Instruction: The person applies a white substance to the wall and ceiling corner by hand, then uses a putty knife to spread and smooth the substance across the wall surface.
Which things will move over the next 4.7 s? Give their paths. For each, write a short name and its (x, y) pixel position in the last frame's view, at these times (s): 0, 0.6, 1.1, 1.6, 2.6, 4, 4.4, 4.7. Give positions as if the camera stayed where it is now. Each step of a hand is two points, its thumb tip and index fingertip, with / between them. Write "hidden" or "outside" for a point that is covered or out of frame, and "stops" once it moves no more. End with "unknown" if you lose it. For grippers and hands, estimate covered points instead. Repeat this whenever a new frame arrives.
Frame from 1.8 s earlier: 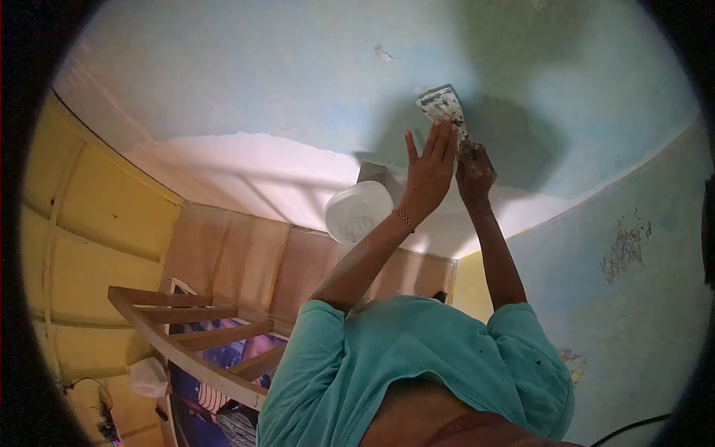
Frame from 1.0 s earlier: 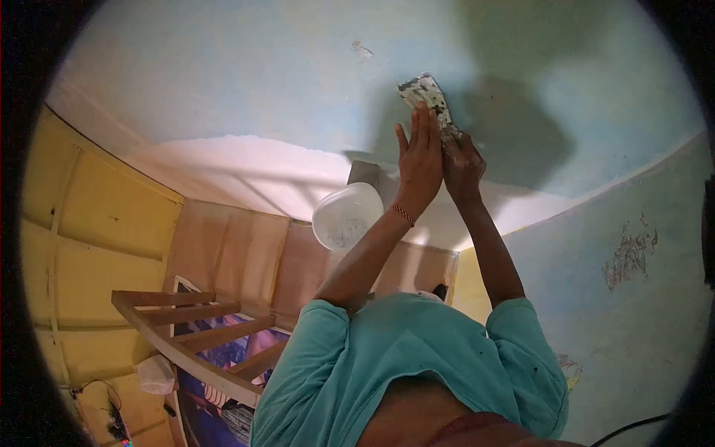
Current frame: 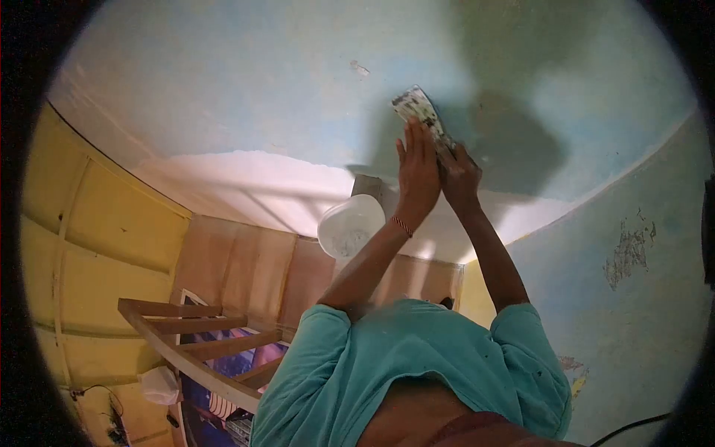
metal putty knife: (428, 118) (431, 127) (428, 121) (418, 116) (393, 102) (398, 109) (402, 110) (414, 126)
left hand: (434, 161)/(426, 129) (441, 168)/(438, 137) (437, 163)/(429, 135) (430, 157)/(419, 126) (399, 137)/(384, 107) (407, 153)/(400, 122) (406, 159)/(398, 127) (415, 167)/(413, 136)
right hand: (441, 157)/(440, 145) (446, 167)/(446, 153) (441, 159)/(441, 144) (432, 151)/(432, 135) (403, 136)/(404, 119) (423, 154)/(419, 138) (417, 159)/(417, 143) (426, 173)/(428, 162)

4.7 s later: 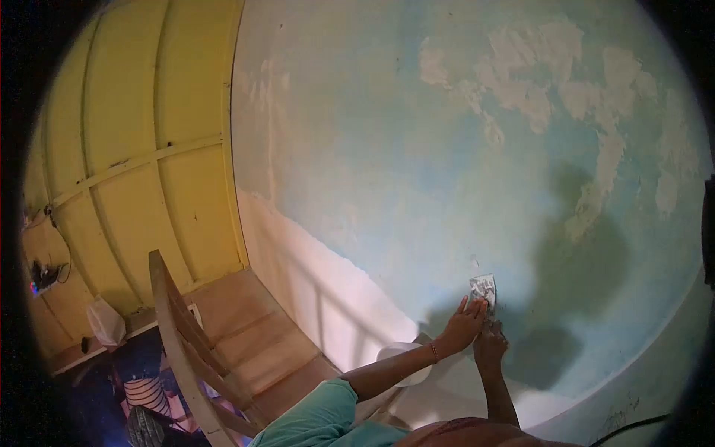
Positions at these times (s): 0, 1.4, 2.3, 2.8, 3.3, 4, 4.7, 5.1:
metal putty knife: (487, 295) (476, 254) (478, 309) (409, 365) (283, 422) (186, 414) (158, 336) (147, 298)
left hand: (475, 324)/(484, 300) (472, 287)/(473, 260) (435, 305)/(442, 291) (365, 406)/(365, 385) outside/(256, 440) outside/(140, 445) (134, 369)/(135, 362) (126, 318)/(129, 312)
right hand: (481, 329)/(486, 322) (477, 294)/(480, 281) (475, 331)/(480, 323) (411, 389)/(410, 386) outside/(294, 437) (185, 436)/(194, 429) (155, 354)/(163, 349) (144, 316)/(148, 306)

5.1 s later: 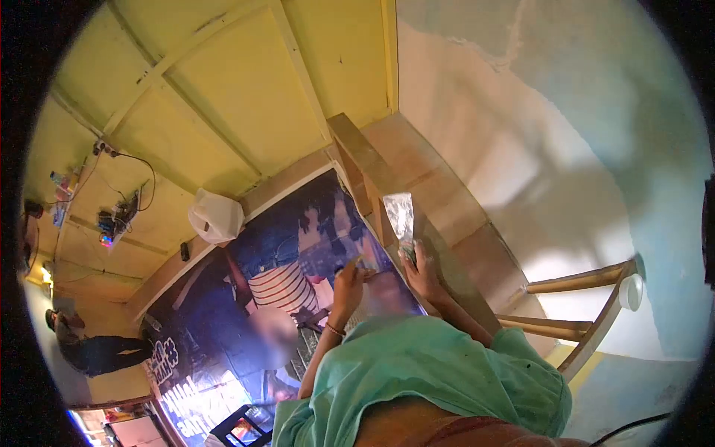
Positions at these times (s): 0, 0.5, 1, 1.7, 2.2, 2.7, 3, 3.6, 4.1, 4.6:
metal putty knife: (403, 228) (309, 118) (296, 70) (344, 52) (409, 55) (489, 69) (511, 79) (517, 86) stops
left hand: (363, 271)/(362, 257) (276, 142)/(280, 139) (278, 82)/(286, 83) (320, 53)/(332, 55) (385, 53)/(397, 52) (465, 62)/(475, 63) (486, 68)/(497, 69) (489, 78)/(498, 80) stops
right hand: (403, 259)/(410, 242) (289, 135)/(294, 139) (282, 74)/(282, 79) (335, 58)/(339, 60) (408, 57)/(409, 59) (488, 71)/(488, 73) (510, 82)/(511, 88) stops

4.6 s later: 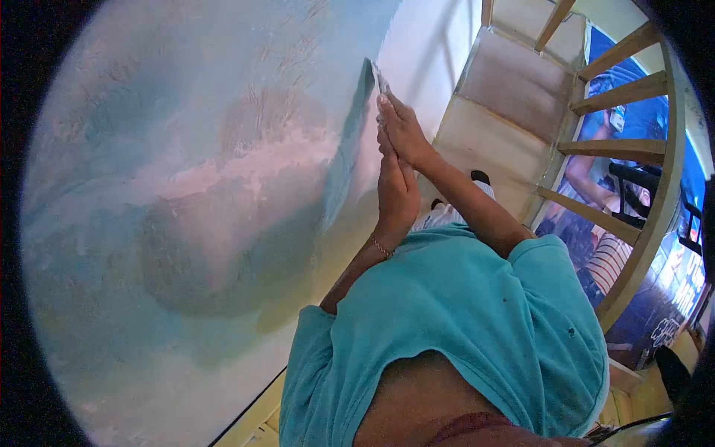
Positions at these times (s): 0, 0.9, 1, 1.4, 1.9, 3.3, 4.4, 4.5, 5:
metal putty knife: (382, 84) (377, 88) (372, 99) (374, 89) (380, 73) (379, 84) (379, 97) (376, 96) (383, 90)
left hand: (406, 160)/(382, 135) (406, 163)/(379, 138) (404, 173)/(377, 148) (407, 165)/(382, 142) (408, 154)/(380, 129) (408, 161)/(382, 137) (412, 173)/(384, 143) (409, 176)/(382, 148) (411, 167)/(384, 141)
right hand: (382, 101)/(373, 102) (377, 104)/(378, 90) (374, 115)/(375, 98) (375, 106)/(373, 93) (379, 93)/(377, 85) (379, 101)/(374, 96) (380, 111)/(372, 109) (379, 113)/(374, 105) (384, 106)/(376, 105)

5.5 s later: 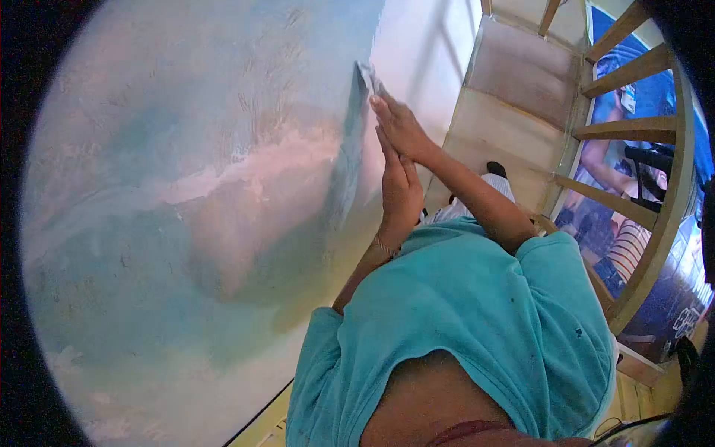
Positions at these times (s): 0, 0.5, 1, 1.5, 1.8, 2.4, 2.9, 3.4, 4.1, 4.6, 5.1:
metal putty knife: (373, 86) (381, 82) (372, 111) (365, 124) (365, 119) (359, 82) (354, 64) (361, 52) (352, 89) (354, 95) (359, 85)
left hand: (409, 155)/(377, 131) (420, 151)/(391, 131) (409, 181)/(382, 156) (404, 196)/(374, 168) (397, 191)/(367, 164) (388, 149)/(360, 116) (379, 135)/(355, 110) (382, 115)/(357, 91) (387, 147)/(356, 120) (384, 156)/(358, 132) (388, 146)/(363, 125)
right hand: (374, 102)/(377, 85) (382, 100)/(382, 89) (374, 130)/(375, 113) (368, 141)/(364, 127) (368, 136)/(367, 120) (360, 93)/(359, 83) (355, 78)/(357, 72) (360, 64)/(364, 59) (354, 100)/(363, 87) (357, 106)/(362, 99) (360, 99)/(364, 90)

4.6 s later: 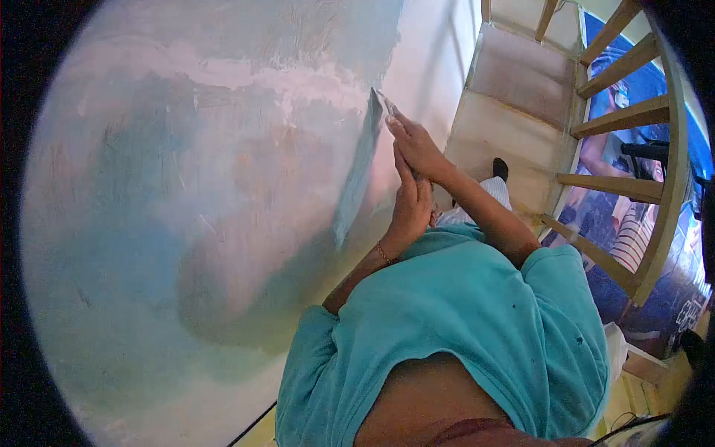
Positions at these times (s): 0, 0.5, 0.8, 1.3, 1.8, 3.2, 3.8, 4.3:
metal putty knife: (389, 107) (393, 97) (394, 112) (397, 94) (396, 95) (397, 92) (400, 85) (398, 104)
left hand: (424, 169)/(394, 144) (426, 159)/(397, 137) (429, 171)/(406, 149) (427, 156)/(397, 130) (431, 158)/(400, 136) (431, 158)/(412, 137) (430, 141)/(410, 122) (427, 164)/(400, 138)
right hand: (391, 118)/(392, 110) (393, 111)/(393, 102) (396, 123)/(395, 118) (395, 108)/(396, 102) (397, 105)/(399, 99) (397, 102)/(398, 92) (400, 93)/(398, 96) (394, 116)/(396, 104)

